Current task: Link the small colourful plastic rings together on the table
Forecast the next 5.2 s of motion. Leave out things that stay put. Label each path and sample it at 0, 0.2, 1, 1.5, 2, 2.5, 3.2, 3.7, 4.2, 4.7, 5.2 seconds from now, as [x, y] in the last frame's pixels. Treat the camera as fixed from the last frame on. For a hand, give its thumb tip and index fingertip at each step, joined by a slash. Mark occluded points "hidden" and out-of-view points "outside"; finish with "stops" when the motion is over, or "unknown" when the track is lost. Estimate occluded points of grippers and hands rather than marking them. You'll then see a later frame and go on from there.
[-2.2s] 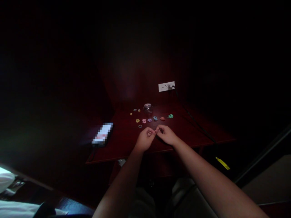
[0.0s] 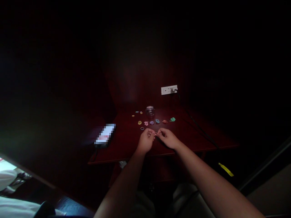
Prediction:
left hand: [154, 133]/[154, 133] [156, 134]/[156, 135] [157, 138]/[157, 139] [157, 136]/[157, 137] [156, 135]/[156, 134] [156, 134]/[156, 134] [156, 136]/[156, 136] stops

